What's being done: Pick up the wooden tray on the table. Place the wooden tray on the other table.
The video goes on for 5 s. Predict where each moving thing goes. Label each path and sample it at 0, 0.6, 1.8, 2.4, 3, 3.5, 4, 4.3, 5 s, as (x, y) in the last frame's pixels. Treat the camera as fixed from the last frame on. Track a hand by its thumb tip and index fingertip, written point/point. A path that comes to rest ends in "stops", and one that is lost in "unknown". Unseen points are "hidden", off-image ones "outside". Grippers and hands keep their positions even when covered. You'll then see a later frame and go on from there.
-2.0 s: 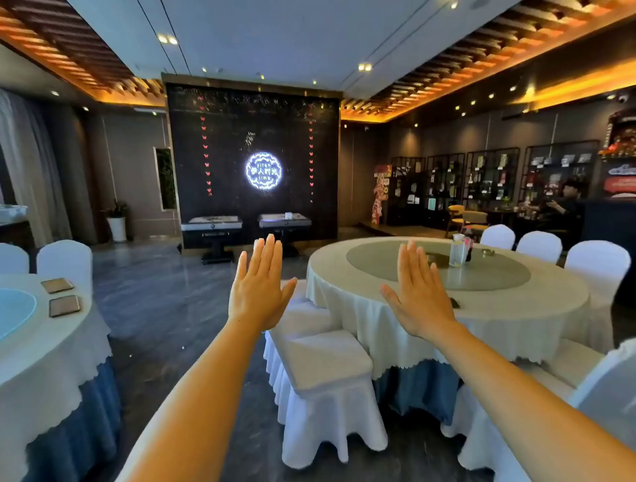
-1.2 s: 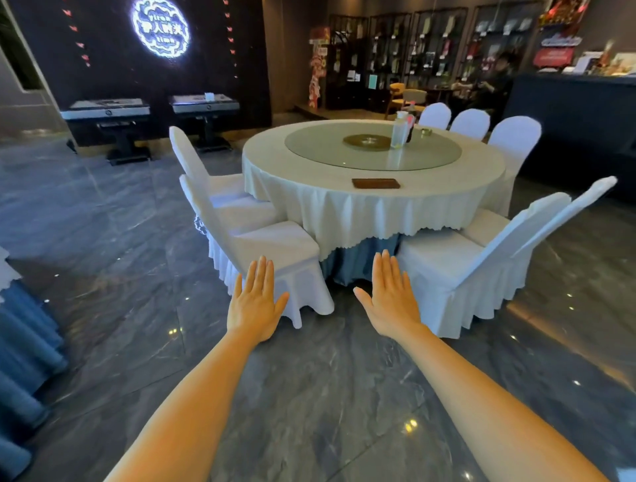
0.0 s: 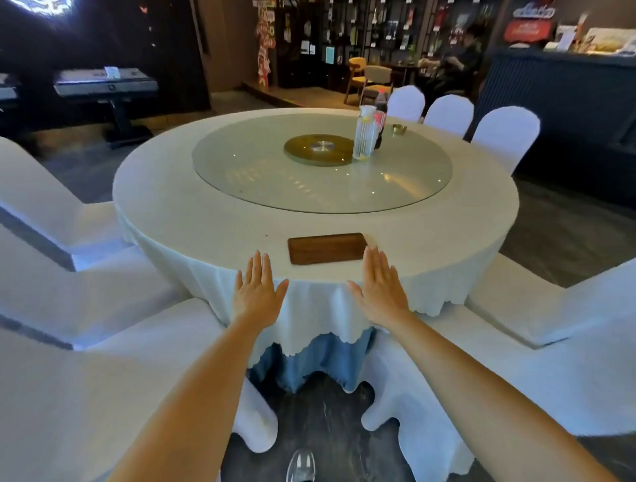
dark wooden tray: (328, 248) (328, 248) (249, 271) outside hidden hidden outside outside outside
left hand: (285, 279)/(262, 252) (299, 247)/(279, 248) (200, 285)/(205, 304) outside unknown
right hand: (349, 278)/(369, 247) (352, 237)/(369, 228) (276, 248)/(281, 249) outside outside outside outside outside outside

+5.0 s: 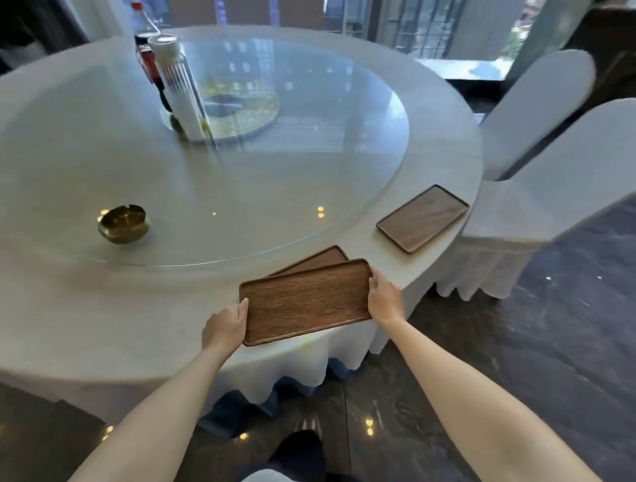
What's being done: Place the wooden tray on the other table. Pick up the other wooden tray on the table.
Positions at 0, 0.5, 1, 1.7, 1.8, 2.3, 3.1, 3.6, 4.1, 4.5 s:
dark wooden tray: (306, 302) (306, 286) (302, 284) (312, 284) (312, 284) (312, 284) (312, 284) (312, 284) (312, 284) hidden
light wooden tray with diagonal grain: (423, 219) (423, 219) (423, 219) (423, 219) (423, 219) (423, 219) (421, 223) (361, 228) (305, 276) (304, 284)
left hand: (241, 297)/(241, 323) (250, 299)/(255, 322) (244, 299)/(249, 321) (263, 265)/(258, 273) (289, 249)/(282, 257) (380, 225)/(373, 237) (385, 233)/(377, 245) (309, 236)/(311, 250) (243, 288)/(244, 303) (239, 297)/(241, 310)
right hand: (373, 276)/(364, 269) (356, 265)/(344, 247) (349, 264)/(345, 245) (356, 248)/(356, 237) (369, 235)/(369, 223) (449, 193)/(449, 186) (452, 202)/(457, 204) (402, 201)/(405, 212) (347, 242)/(355, 255) (346, 251)/(353, 260)

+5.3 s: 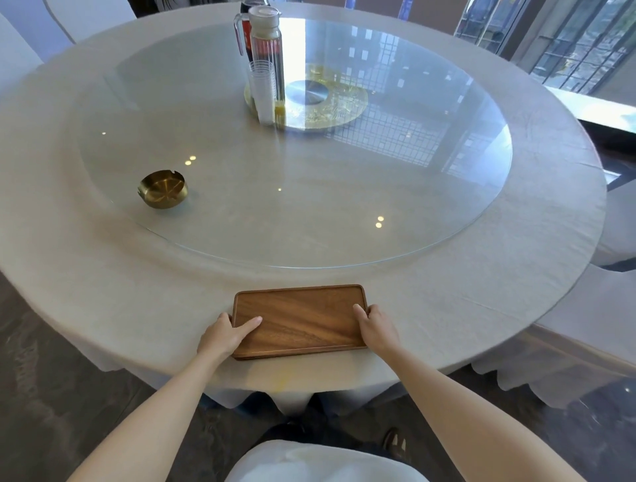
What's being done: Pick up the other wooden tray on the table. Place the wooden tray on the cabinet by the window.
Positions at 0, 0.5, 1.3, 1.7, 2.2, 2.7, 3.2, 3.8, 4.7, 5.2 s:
light wooden tray with diagonal grain: (300, 320) (338, 313) outside outside outside outside outside outside outside outside
left hand: (260, 316)/(237, 325) (299, 303)/(275, 311) outside outside outside outside outside outside outside outside
right hand: (357, 303)/(363, 318) (391, 314)/(402, 315) outside outside outside outside outside outside outside outside

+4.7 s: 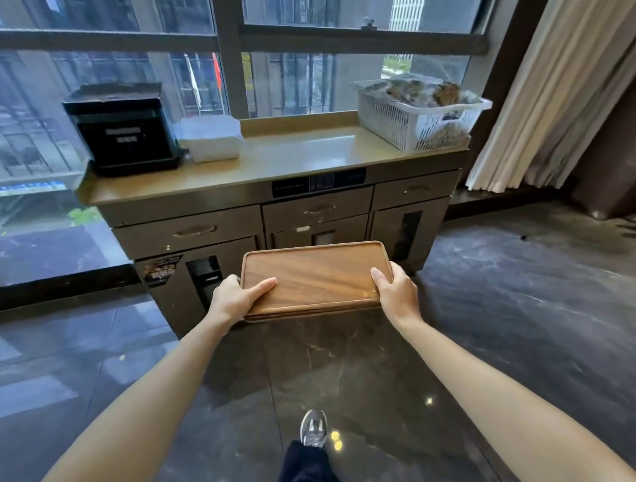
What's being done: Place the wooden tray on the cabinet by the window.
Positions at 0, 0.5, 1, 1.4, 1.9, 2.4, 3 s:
light wooden tray with diagonal grain: (316, 278) (318, 164) (315, 140) (306, 136) (297, 133) (294, 132) (291, 133)
left hand: (274, 277)/(255, 289) (294, 161)/(279, 172) (298, 138)/(288, 148) (289, 135)/(280, 146) (283, 131)/(273, 142) (280, 129)/(270, 139) (273, 131)/(267, 138)
right hand: (376, 265)/(380, 261) (353, 154)/(355, 159) (338, 134)/(339, 143) (327, 130)/(326, 136) (318, 128)/(318, 134) (314, 127)/(316, 134) (311, 129)/(317, 133)

